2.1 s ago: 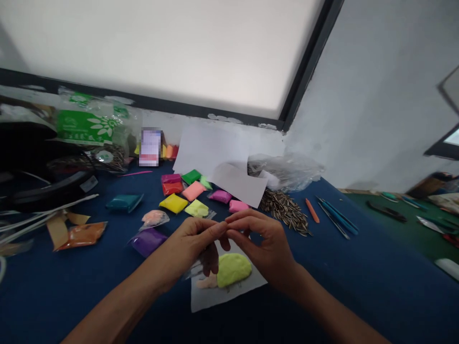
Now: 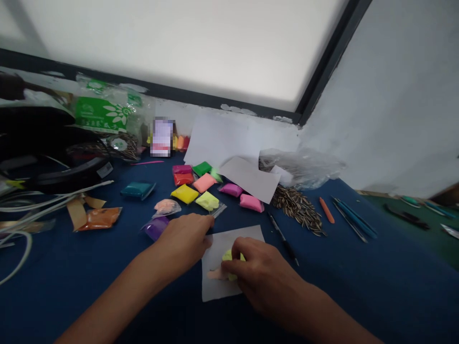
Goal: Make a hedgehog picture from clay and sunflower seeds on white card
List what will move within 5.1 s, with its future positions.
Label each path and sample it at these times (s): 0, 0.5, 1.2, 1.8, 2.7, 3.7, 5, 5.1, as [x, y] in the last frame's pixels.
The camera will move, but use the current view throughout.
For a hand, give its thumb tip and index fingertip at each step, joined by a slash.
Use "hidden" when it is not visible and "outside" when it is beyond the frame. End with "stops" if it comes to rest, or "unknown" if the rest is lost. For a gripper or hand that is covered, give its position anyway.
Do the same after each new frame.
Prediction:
white card with clay hedgehog: [231, 262] [231, 262] [231, 262] [231, 262] [240, 267] [236, 256] [237, 260] [237, 260]
clear bag of black clay: [217, 211] [218, 211] [218, 210] [227, 241] [241, 211] [231, 207] stops
left hand: [207, 235]/[211, 230] [208, 235]/[211, 232] [214, 228]/[215, 219] [233, 225]/[241, 209] [215, 242]/[223, 235] [213, 229]/[223, 227] [207, 217]/[217, 209] [199, 219]/[210, 203]
right hand: [238, 269]/[224, 273] [241, 266]/[226, 271] [247, 245]/[230, 239] [242, 232]/[243, 240] [252, 210]/[253, 217] [251, 226]/[244, 224] [237, 202]/[232, 204] [243, 202]/[237, 204]

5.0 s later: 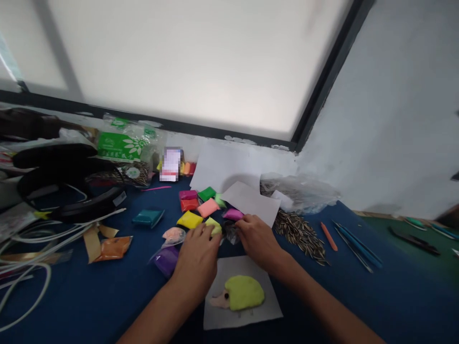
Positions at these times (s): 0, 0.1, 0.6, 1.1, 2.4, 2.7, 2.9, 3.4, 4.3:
orange-brown clay packet: [114, 248] [114, 248] [114, 248] [114, 248] [114, 248] [114, 248] [117, 248] [170, 223] [234, 243]
left hand: [211, 246]/[221, 236] [203, 248]/[214, 230] [217, 250]/[229, 236] [213, 249]/[220, 234] [226, 249]/[232, 240] [217, 249]/[221, 227] [211, 253]/[215, 228] [210, 254]/[216, 238] [232, 245]/[228, 222]
right hand: [240, 229]/[235, 231] [245, 230]/[240, 231] [257, 237]/[249, 229] [256, 226]/[249, 224] [206, 218]/[203, 217] [156, 247]/[154, 233] [124, 267]/[126, 251] [168, 234]/[171, 219] [241, 227]/[241, 242]

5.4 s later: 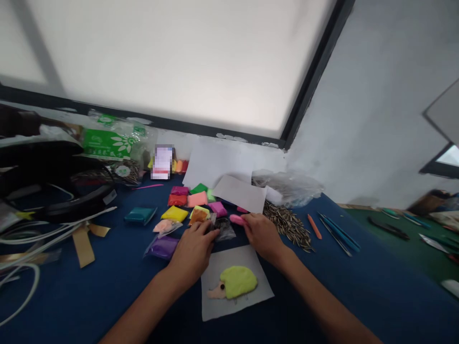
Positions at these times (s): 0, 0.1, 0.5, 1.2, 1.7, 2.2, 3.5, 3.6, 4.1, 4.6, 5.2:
bright pink clay packet: [237, 220] [237, 220] [235, 217] [235, 219] [241, 231] [229, 234] [222, 240] [222, 241] [223, 241] [238, 233] [233, 235]
left hand: [210, 242]/[220, 231] [209, 241]/[220, 231] [210, 242]/[220, 232] [206, 240]/[213, 229] [207, 238]/[219, 221] [234, 227]/[230, 232] [236, 239]/[230, 230] [239, 241]/[231, 234] [239, 242]/[232, 234] [235, 236]/[230, 235] [237, 240]/[235, 259]
right hand: [245, 223]/[241, 220] [241, 225]/[237, 219] [235, 214]/[242, 205] [234, 227]/[232, 212] [235, 235]/[234, 215] [241, 232]/[240, 238] [236, 250]/[233, 251] [234, 250]/[233, 252] [234, 251]/[235, 252] [236, 241]/[245, 251] [233, 248]/[238, 263]

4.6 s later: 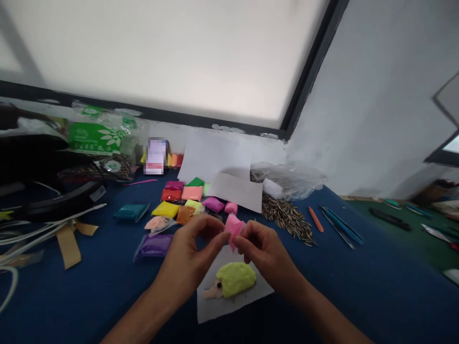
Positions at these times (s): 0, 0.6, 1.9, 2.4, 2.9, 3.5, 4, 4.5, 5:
bright pink clay packet: [234, 228] [228, 231] [225, 232] [228, 235] [227, 242] [225, 239] [227, 241] [224, 239] [215, 255]
left hand: [231, 232]/[226, 231] [232, 236]/[231, 256] [231, 244]/[226, 261] [226, 242]/[223, 261] [231, 252]/[237, 214] [229, 244]/[233, 227] [231, 244]/[236, 231] [228, 243]/[231, 220] [204, 226]/[212, 216]
right hand: [232, 237]/[242, 247] [229, 245]/[234, 261] [232, 245]/[237, 261] [242, 236]/[247, 252] [239, 235]/[241, 249] [235, 241]/[226, 242] [233, 242]/[232, 249] [245, 224]/[240, 232] [245, 225]/[240, 224]

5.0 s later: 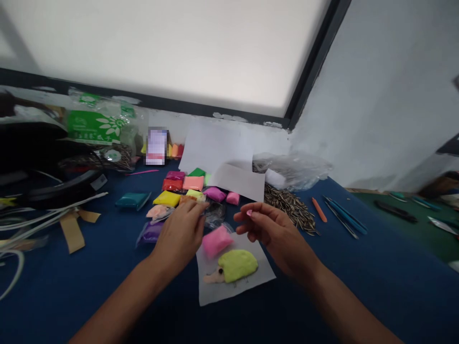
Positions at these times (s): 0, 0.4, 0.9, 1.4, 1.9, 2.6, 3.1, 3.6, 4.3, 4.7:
bright pink clay packet: [217, 242] [217, 229] [206, 212] [197, 211] stops
small pink clay nose: [250, 213] hidden hidden hidden hidden [227, 256] hidden hidden hidden hidden
left hand: [205, 214]/[213, 205] [220, 234]/[220, 218] [204, 220]/[207, 217] [226, 227]/[231, 226] [208, 234]/[217, 237] [207, 238]/[215, 234] stops
right hand: [247, 212]/[242, 212] [250, 219]/[249, 219] [240, 217]/[240, 226] [236, 218]/[238, 230] [223, 243]/[223, 247] [228, 257]/[227, 257] [230, 256]/[232, 266] [214, 276]/[219, 282] [209, 270]/[207, 280] [210, 271]/[204, 278]

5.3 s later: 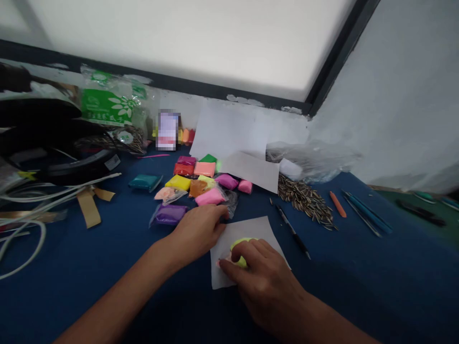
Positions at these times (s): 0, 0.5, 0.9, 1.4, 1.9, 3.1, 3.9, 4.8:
white card with clay hedgehog: [247, 252] [247, 252] [247, 252] [247, 252] [247, 256] [241, 259] stops
left hand: [220, 224]/[226, 222] [221, 225]/[227, 220] [219, 225]/[227, 221] [217, 224]/[225, 218] [212, 223]/[217, 218] [221, 215]/[226, 219] [224, 216]/[237, 212] [220, 228]/[224, 232]
right hand: [238, 268]/[221, 270] [241, 267]/[219, 262] [239, 266]/[217, 263] [268, 225]/[252, 217] [273, 231]/[252, 214] [259, 228]/[255, 233] [280, 214]/[277, 210] [273, 204]/[269, 207]

